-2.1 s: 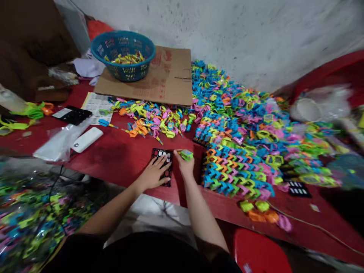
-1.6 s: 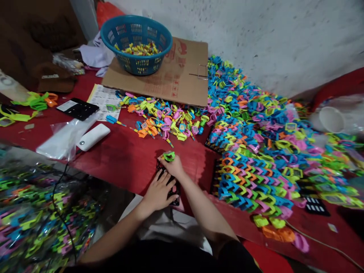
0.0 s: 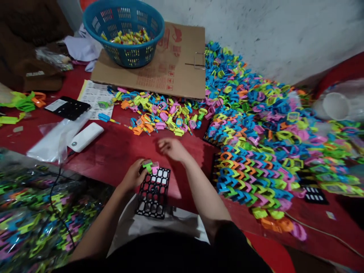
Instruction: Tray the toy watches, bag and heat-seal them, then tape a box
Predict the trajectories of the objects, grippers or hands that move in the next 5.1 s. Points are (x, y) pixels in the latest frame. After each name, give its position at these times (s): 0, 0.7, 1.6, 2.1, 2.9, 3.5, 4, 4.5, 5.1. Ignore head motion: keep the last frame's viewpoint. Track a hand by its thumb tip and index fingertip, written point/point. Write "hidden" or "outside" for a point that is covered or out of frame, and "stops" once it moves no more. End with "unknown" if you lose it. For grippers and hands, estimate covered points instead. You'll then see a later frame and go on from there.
black plastic grid tray: (154, 193) (156, 196) (157, 197) (157, 196) (153, 202) (154, 202) (154, 202) (154, 203) (160, 176)
green toy watch: (148, 166) (145, 170) (146, 170) (146, 171) (137, 176) (138, 178) (137, 176) (138, 177) (140, 190)
pink toy watch: (155, 168) (152, 171) (154, 172) (155, 170) (145, 175) (146, 177) (145, 175) (146, 175) (140, 180)
yellow toy watch: (179, 132) (169, 160) (169, 173) (160, 170) (152, 175) (153, 175) (153, 175) (153, 175) (141, 172)
yellow toy watch: hidden hidden hidden hidden (170, 168) (159, 175) (159, 173) (159, 174) (141, 166)
blue toy watch: hidden hidden hidden hidden (168, 131) (167, 131) (177, 172) (167, 173) (143, 160)
left hand: (147, 168)/(149, 161) (150, 170)/(147, 173) (150, 171)/(151, 169) (150, 171)/(151, 171) (148, 178)/(149, 172) (149, 178)/(144, 179) (148, 176)/(145, 178) (148, 177)/(144, 178) (145, 192)/(143, 174)
right hand: (158, 149)/(154, 145) (158, 169)/(164, 163) (156, 172)/(161, 171) (160, 163)/(154, 162) (155, 173)/(158, 174) (165, 149)/(162, 146) (162, 173)/(166, 172) (164, 177)/(161, 176) (168, 143)/(170, 143)

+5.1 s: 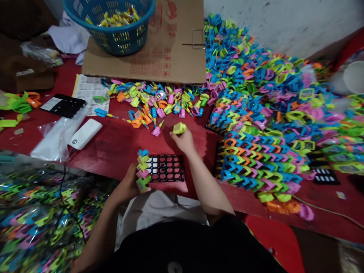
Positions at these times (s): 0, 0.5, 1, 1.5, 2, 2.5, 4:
black plastic grid tray: (163, 168) (164, 168) (164, 167) (164, 168) (169, 162) (169, 162) (165, 159)
green toy watch: (143, 183) (148, 185) (149, 185) (155, 185) (157, 184) (160, 186) (152, 181)
pink toy watch: (142, 174) (146, 176) (148, 177) (152, 178) (153, 178) (156, 178) (149, 173)
yellow toy watch: (142, 166) (145, 169) (147, 170) (149, 172) (150, 172) (152, 172) (144, 167)
yellow toy watch: (143, 159) (144, 162) (144, 162) (145, 166) (146, 165) (148, 165) (142, 160)
yellow toy watch: (180, 128) (165, 151) (153, 156) (153, 158) (153, 158) (156, 156) (151, 152)
pink toy watch: (156, 131) (156, 131) (156, 131) (162, 137) (166, 163) hidden (150, 158)
blue toy watch: (154, 112) (154, 112) (154, 112) (154, 112) (154, 112) (154, 112) (155, 163)
left hand: (149, 184)/(145, 167) (145, 162)/(146, 159) (144, 164)/(145, 163) (144, 166)/(143, 165) (143, 166)/(144, 166) (142, 167)/(143, 167) (145, 165)/(143, 161)
right hand: (168, 134)/(170, 134) (152, 156)/(157, 157) (153, 161)/(152, 159) (163, 141)/(161, 140) (154, 164)/(158, 164) unknown

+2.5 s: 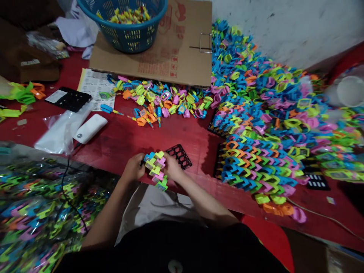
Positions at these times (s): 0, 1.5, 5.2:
black plastic grid tray: (171, 162) (167, 158) (157, 157)
green toy watch: (162, 184) (154, 179) (146, 179)
pink toy watch: (158, 177) (151, 172) hidden
yellow toy watch: (155, 171) (146, 165) hidden
yellow toy watch: (151, 164) (144, 158) hidden
blue toy watch: (149, 157) (144, 151) (133, 151)
yellow toy watch: (159, 155) (154, 151) (143, 148)
pink toy watch: hidden (155, 157) (145, 153)
blue toy watch: (159, 111) (159, 162) (148, 159)
left hand: (145, 166)/(146, 165) (148, 163)/(145, 159) (140, 155)/(139, 157)

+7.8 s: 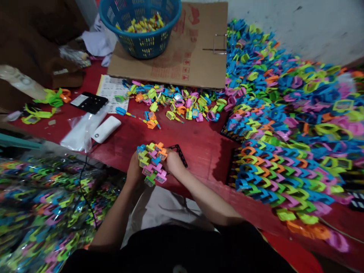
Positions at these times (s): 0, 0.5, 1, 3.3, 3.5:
yellow toy watch: (171, 115) (172, 125) (184, 161) (163, 159) (164, 158)
right hand: (159, 159)/(157, 156) (177, 131)/(176, 129) (168, 160)/(172, 159) (164, 169)/(166, 168) (163, 170)/(163, 171)

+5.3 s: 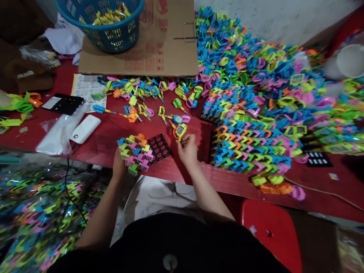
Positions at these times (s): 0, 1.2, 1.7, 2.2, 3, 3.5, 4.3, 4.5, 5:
blue toy watch: (121, 142) (123, 143) (123, 144) (119, 142) (114, 142) stops
yellow toy watch: (181, 130) (162, 161) (153, 161) (148, 161) (143, 164) stops
orange toy watch: (163, 130) (163, 130) (163, 130) (157, 135) (148, 142) (142, 138) stops
yellow toy watch: (162, 111) (162, 111) (162, 111) (162, 111) (162, 111) (161, 112) (148, 137) (145, 144) (145, 144)
left hand: (128, 148)/(131, 144) (131, 149)/(132, 148) (130, 148)/(132, 146) (130, 153)/(128, 148) (145, 146)/(139, 128) (144, 145)/(147, 132) (143, 143)/(146, 128) (146, 145)/(151, 137) (142, 140)/(145, 132)
right hand: (173, 143)/(179, 142) (152, 164)/(159, 164) (149, 165)/(146, 162) unknown

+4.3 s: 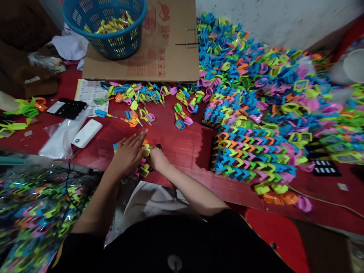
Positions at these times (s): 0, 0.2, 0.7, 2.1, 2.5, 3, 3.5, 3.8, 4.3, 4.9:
yellow toy watch: (149, 142) (145, 149) (145, 149) (145, 149) hidden hidden hidden hidden hidden hidden
blue toy watch: (180, 124) (180, 124) (177, 131) (139, 149) (139, 149) (139, 149) hidden hidden hidden hidden
blue toy watch: (101, 113) (101, 113) (101, 113) (101, 113) (105, 117) (147, 129) (165, 142) (155, 153) (150, 153) (150, 153)
orange toy watch: hidden (134, 116) (134, 116) (134, 116) (155, 122) (179, 129) (194, 134) stops
orange toy watch: (133, 123) (133, 123) (133, 123) (133, 123) (133, 123) (133, 123) (133, 123) (133, 123) (133, 123) (158, 159)
left hand: (143, 149)/(147, 134) (146, 151)/(151, 143) (142, 146)/(146, 138) (142, 157)/(151, 149) (135, 152)/(141, 144) (137, 151)/(144, 143) (144, 150)/(150, 141) (144, 150)/(150, 141) (148, 151)/(154, 140) (145, 149)/(148, 137)

